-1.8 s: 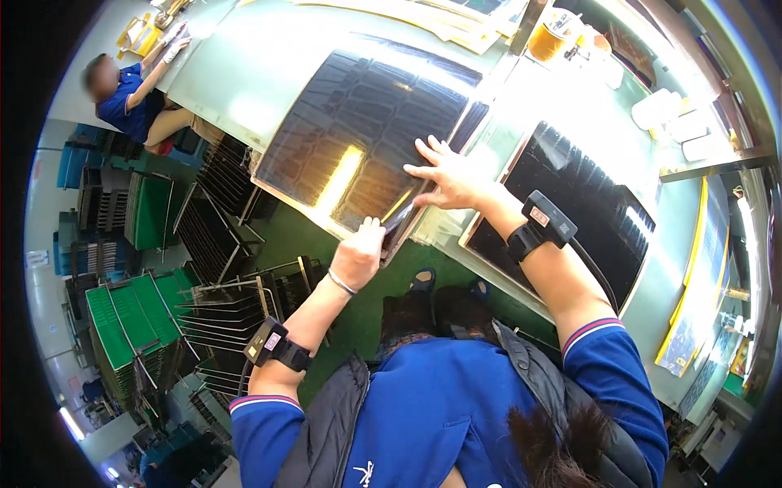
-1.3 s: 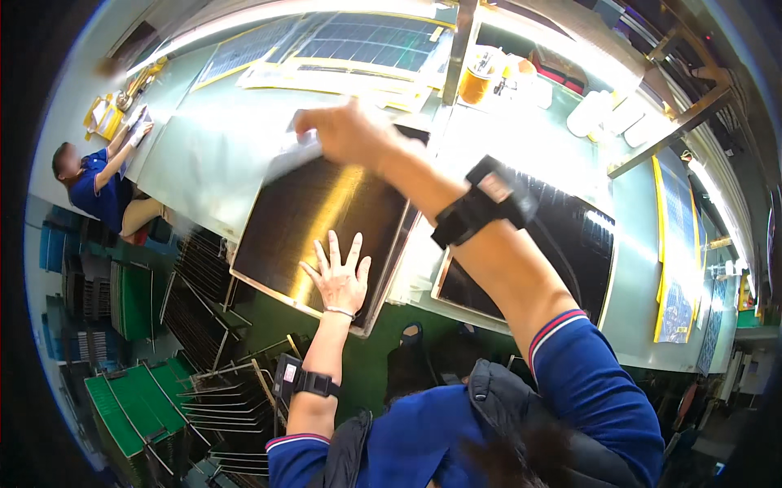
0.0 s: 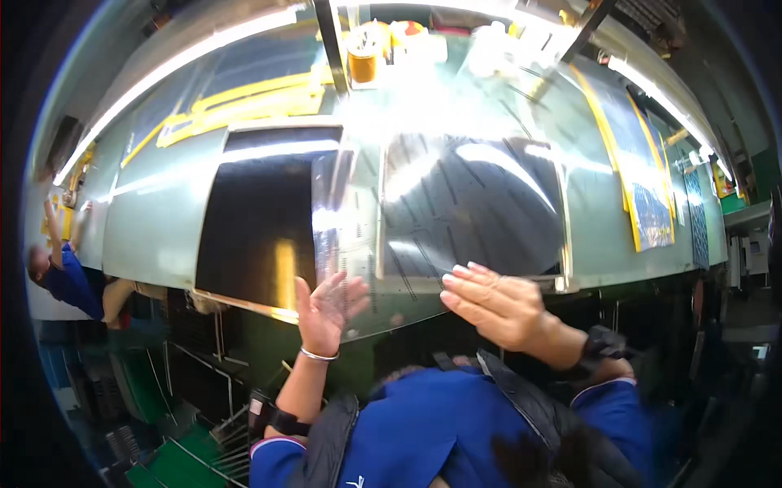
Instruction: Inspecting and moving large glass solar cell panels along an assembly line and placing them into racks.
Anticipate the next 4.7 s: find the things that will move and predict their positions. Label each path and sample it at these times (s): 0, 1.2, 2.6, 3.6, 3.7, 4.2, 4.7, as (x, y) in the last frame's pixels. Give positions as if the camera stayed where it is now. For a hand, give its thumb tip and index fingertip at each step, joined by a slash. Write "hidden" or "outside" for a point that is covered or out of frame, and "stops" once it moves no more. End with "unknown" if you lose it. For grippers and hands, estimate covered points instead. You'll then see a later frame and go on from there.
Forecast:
clear plastic film: (446, 207) (465, 220) (465, 220) (476, 210) (475, 212) (476, 212) (467, 211)
left hand: (296, 280)/(346, 276) (388, 271)/(393, 235) (382, 281)/(388, 237) (378, 288)/(378, 244) (378, 289)/(378, 245) (378, 289)/(380, 247) (416, 192)/(404, 166)
right hand: (462, 303)/(450, 292) (570, 254)/(574, 239) (580, 262)/(575, 234) (551, 157)/(550, 147) (549, 158)/(548, 148) (550, 155)/(550, 144) (539, 160)/(550, 148)

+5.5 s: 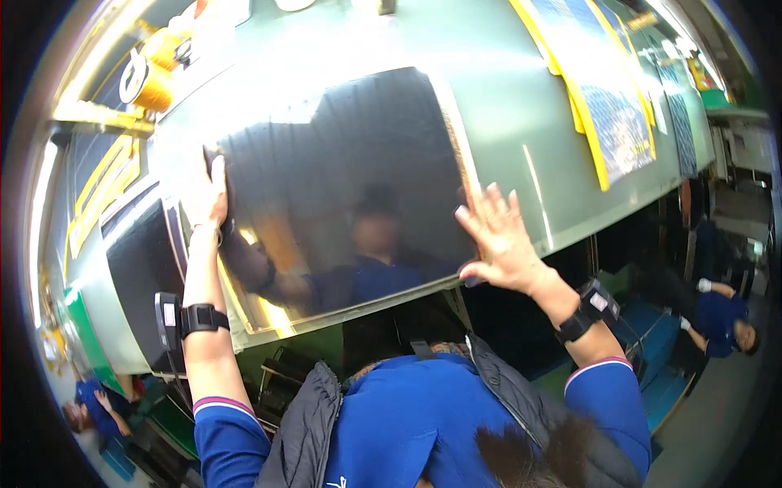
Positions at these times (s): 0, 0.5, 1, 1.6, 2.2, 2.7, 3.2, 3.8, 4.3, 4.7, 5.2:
clear plastic film: (342, 195) (335, 200) (335, 200) (332, 283) hidden hidden hidden hidden hidden hidden hidden
glossy black panel: (342, 195) (342, 195) (342, 195) (331, 276) (332, 230) stops
glossy black panel: (141, 274) (141, 274) (141, 274) (141, 274) (141, 274) (110, 350) (220, 279) (209, 305) stops
left hand: (217, 160)/(196, 143) (245, 271)/(222, 247) (238, 278)/(235, 277) (204, 360)/(206, 348) (269, 350)/(223, 339) outside/(143, 484) (171, 370)/(164, 367) (305, 408)/(285, 389) (298, 401)/(285, 384) (299, 404)/(287, 385) (271, 372)/(266, 364)
right hand: (461, 279)/(452, 216) (462, 160)/(462, 123) (473, 289)/(478, 230) (508, 241)/(504, 242) (413, 198)/(423, 144) (276, 337)/(264, 295) (266, 339)/(257, 317) (265, 333)/(261, 316) (261, 338)/(258, 323) (260, 340)/(256, 327) (272, 339)/(263, 340)

